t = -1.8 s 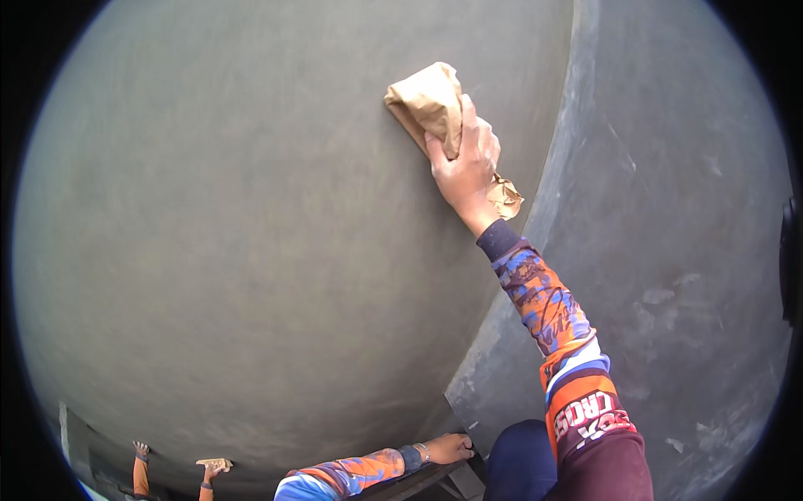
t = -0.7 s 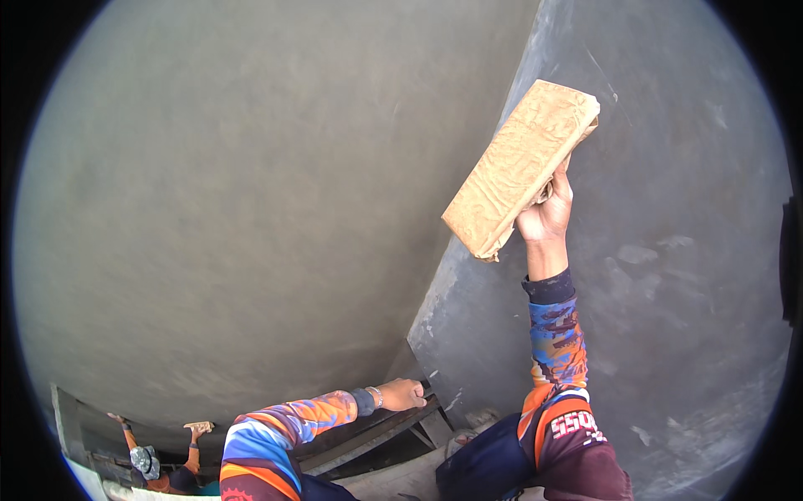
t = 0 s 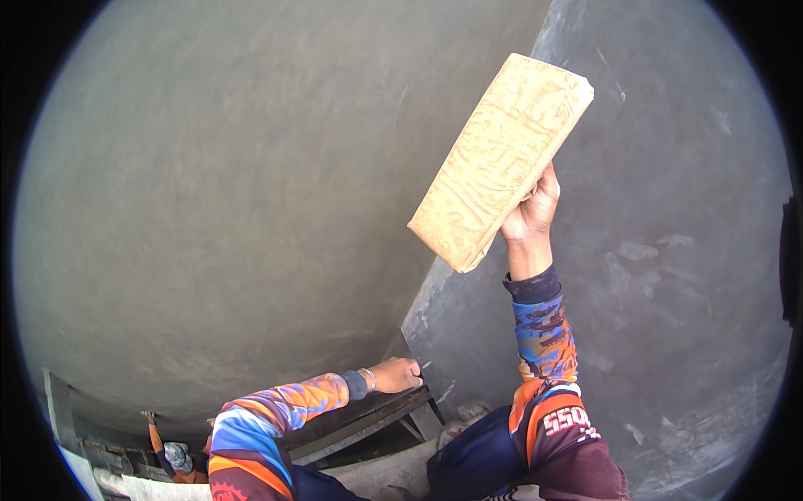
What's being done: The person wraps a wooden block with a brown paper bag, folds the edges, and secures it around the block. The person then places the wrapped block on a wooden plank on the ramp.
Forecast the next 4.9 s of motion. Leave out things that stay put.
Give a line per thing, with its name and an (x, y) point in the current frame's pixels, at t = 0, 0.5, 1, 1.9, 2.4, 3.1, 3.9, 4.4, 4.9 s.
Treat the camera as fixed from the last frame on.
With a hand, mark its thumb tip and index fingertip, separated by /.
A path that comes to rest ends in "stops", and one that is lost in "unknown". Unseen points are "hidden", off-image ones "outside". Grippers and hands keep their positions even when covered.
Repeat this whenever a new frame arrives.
brown paper cement bag: (502, 162) (500, 163) (503, 164) (501, 161) (495, 172) (489, 169) (503, 171) (486, 183) (483, 167)
left hand: (422, 381)/(414, 376) (400, 245)/(382, 204) (450, 293)/(466, 259) (461, 283)/(412, 203) (468, 285)/(414, 200) (458, 273)/(398, 182) (436, 249)/(413, 221) (437, 260)/(432, 236) (471, 345)/(472, 337)
right hand: (555, 152)/(522, 121) (549, 161)/(517, 128) (545, 162)/(512, 133) (547, 159)/(511, 125) (541, 156)/(506, 128) (524, 163)/(489, 140) (528, 158)/(503, 141) (508, 163)/(479, 151) (474, 174)/(515, 163)

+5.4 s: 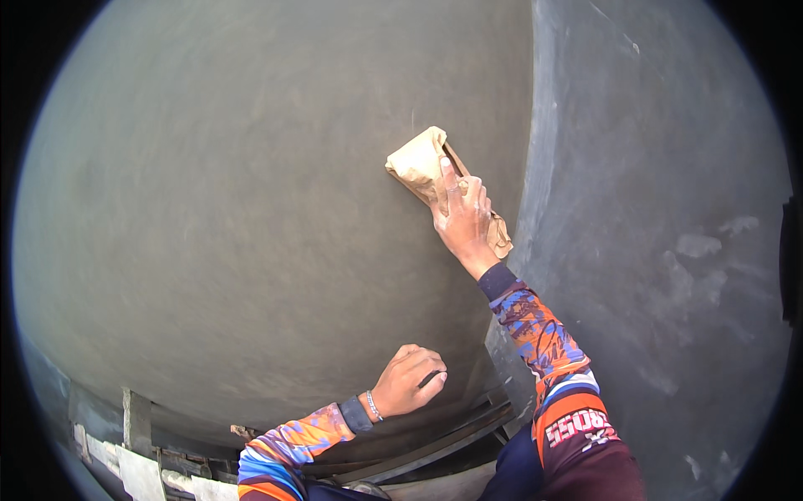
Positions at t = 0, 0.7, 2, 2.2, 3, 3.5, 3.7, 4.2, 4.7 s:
brown paper cement bag: (427, 173) (399, 159) (445, 107) (396, 161) (393, 164) (391, 159) (460, 110) (434, 122) (394, 110)
wooden block float with handle: (455, 163) (425, 150) (425, 152) (424, 152) (420, 156) (420, 148) (421, 140) (422, 118) (424, 95)
left hand: (445, 376)/(443, 371) (452, 391)/(451, 388) (441, 410)/(444, 395) (443, 413)/(445, 398) (442, 414)/(443, 397) (442, 403)/(443, 386) (437, 402)/(438, 385) (428, 405)/(429, 388) (434, 409)/(438, 392)
right hand: (439, 194)/(452, 149) (408, 188)/(415, 142) (437, 137)/(467, 97) (409, 183)/(417, 134) (405, 191)/(416, 142) (400, 190)/(413, 143) (447, 124)/(489, 89) (431, 152)/(456, 110) (404, 140)/(410, 92)

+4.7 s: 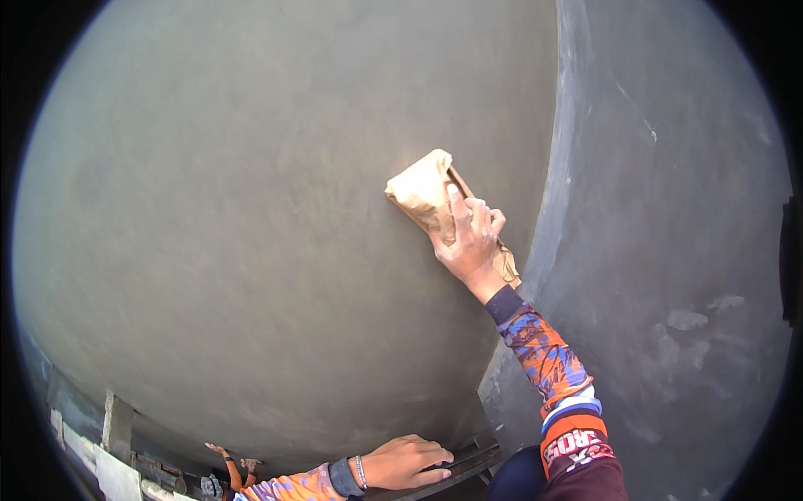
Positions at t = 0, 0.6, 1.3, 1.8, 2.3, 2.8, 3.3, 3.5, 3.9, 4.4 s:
brown paper cement bag: (429, 198) (473, 122) (428, 100) (457, 78) (445, 91) (347, 254) (356, 301) (405, 311) (397, 328) (388, 349)
wooden block float with handle: (460, 185) hidden hidden hidden hidden (368, 233) hidden hidden hidden hidden
left hand: (447, 476)/(450, 460) (428, 478)/(433, 464) (433, 498)/(435, 488) (435, 491)/(436, 481) (443, 479)/(442, 470) (453, 472)/(454, 462) (437, 465)/(434, 446) (412, 437)/(405, 426) (325, 392)/(368, 385) (351, 405)/(393, 377)
right hand: (434, 226)/(449, 184) (460, 137)/(506, 103) (412, 47)/(452, 15) (444, 81)/(488, 41) (434, 98)/(464, 51) (357, 269)/(337, 241) (357, 327)/(371, 251) (419, 285)/(392, 271) (419, 286)/(389, 289) (406, 304)/(375, 311)

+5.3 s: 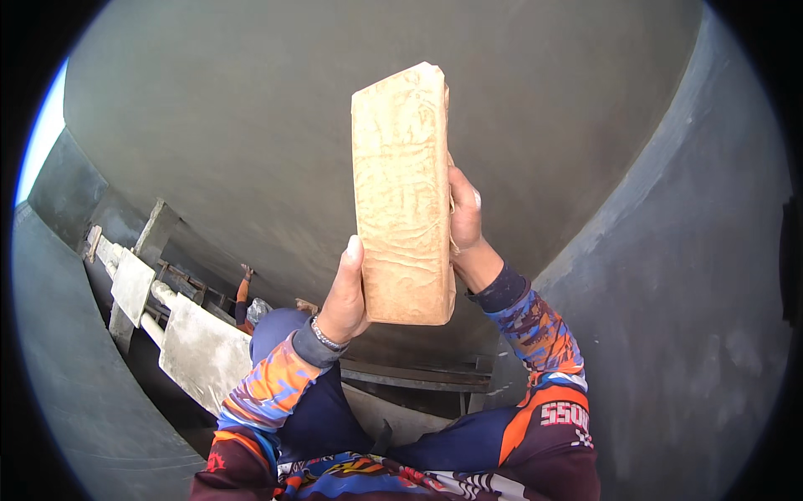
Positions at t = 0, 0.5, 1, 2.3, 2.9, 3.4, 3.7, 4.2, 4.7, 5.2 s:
brown paper cement bag: (403, 195) (407, 204) (399, 219) (397, 226) (325, 230) (368, 254) (363, 243) (339, 215) stops
wooden block float with handle: hidden hidden hidden (408, 285) (365, 234) (421, 256) (413, 260) (399, 258) (394, 253) (393, 264)
left hand: (352, 233)/(404, 221) (422, 255)/(363, 201) (397, 270)/(362, 219) (381, 284)/(378, 229) (368, 241)/(344, 230) (314, 233)/(330, 230) (337, 234)/(303, 217) (292, 174)/(302, 180) (338, 187)/(311, 189) (331, 190)/(319, 184)
right hand: (441, 160)/(404, 148) (413, 179)/(407, 158) (437, 172)/(420, 174) (406, 225)/(392, 209) (367, 265)/(384, 230) (407, 241)/(421, 228) (404, 248)/(421, 232) (397, 252)/(409, 230) (392, 258)/(404, 231) (397, 267)/(401, 242)

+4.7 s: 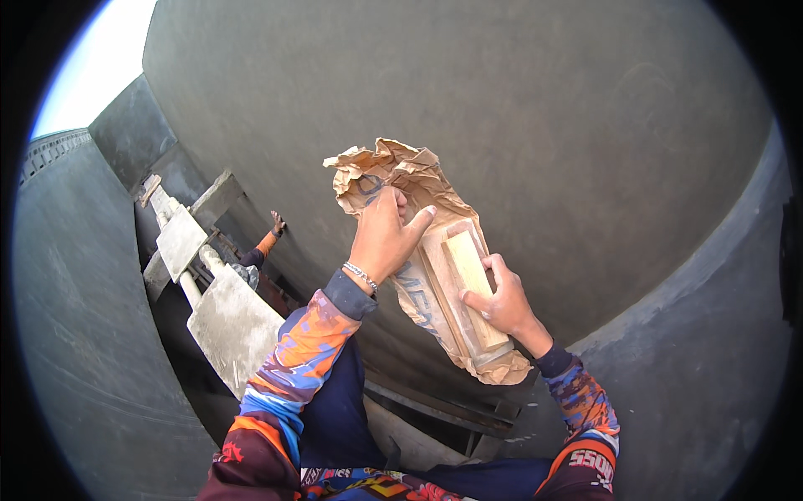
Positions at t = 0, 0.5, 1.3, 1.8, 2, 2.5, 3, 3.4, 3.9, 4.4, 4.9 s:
brown paper cement bag: (420, 244) (420, 241) (411, 252) (414, 261) (410, 268) (444, 282) (542, 277) (505, 267) (374, 207) (383, 200) (400, 213)
wooden block float with handle: (465, 288) (462, 299) (464, 301) (468, 313) (469, 317) (504, 292) (484, 288) (464, 283) (433, 277) (444, 265) (509, 251)
left hand: (428, 211)/(400, 206) (416, 211)/(404, 202) (412, 215)/(421, 153) (380, 178)/(392, 133) (412, 218)/(439, 194) (427, 195)/(434, 165) (490, 131)/(496, 103) (491, 218)/(514, 116) (343, 241)/(351, 231) (391, 280)/(392, 253) (396, 276)/(395, 252)
right hand: (463, 293)/(479, 269) (467, 303)/(474, 279) (468, 309)/(473, 280) (476, 313)/(466, 290) (477, 320)/(468, 297) (517, 283)/(484, 277) (583, 261)/(517, 251) (535, 212)/(456, 249) (433, 286)/(450, 249) (452, 273)/(453, 233) (520, 247)/(507, 216)

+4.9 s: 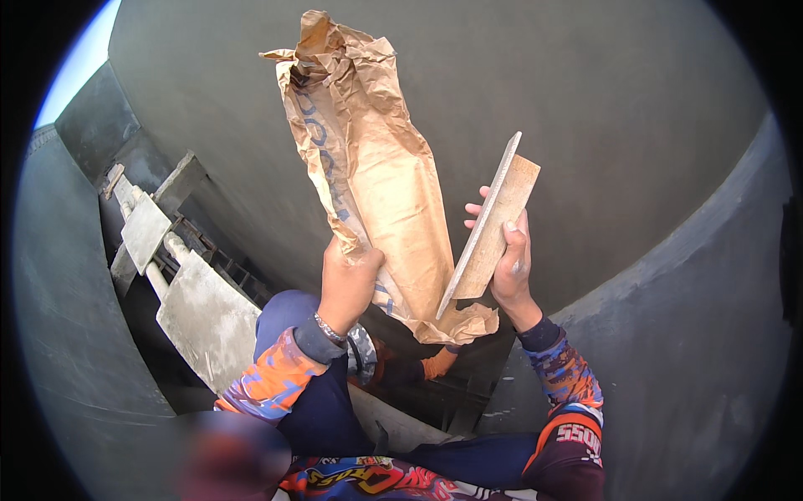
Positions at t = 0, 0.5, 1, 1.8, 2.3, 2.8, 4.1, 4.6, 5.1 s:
brown paper cement bag: (380, 188) (380, 180) (389, 169) (395, 198) (404, 199) (412, 215) (403, 218) (400, 216) (401, 181)
wooden block float with handle: (494, 227) (446, 233) (448, 213) (474, 225) (455, 234) (451, 231) (447, 226) (438, 225) (436, 230)
left hand: (378, 255)/(374, 230) (375, 262)/(372, 234) (380, 266)/(377, 229) (377, 144)/(373, 117) (405, 155)/(393, 134) (408, 179)/(405, 168) (397, 180)/(398, 164) (397, 179)/(399, 165) (388, 159)/(383, 146)
right hand: (506, 223)/(491, 191) (461, 229)/(449, 180) (460, 219)/(451, 161) (489, 228)/(464, 183) (474, 242)/(454, 186) (457, 232)/(459, 193) (451, 231)/(458, 186) (441, 229)/(458, 193) (444, 255)/(460, 215)

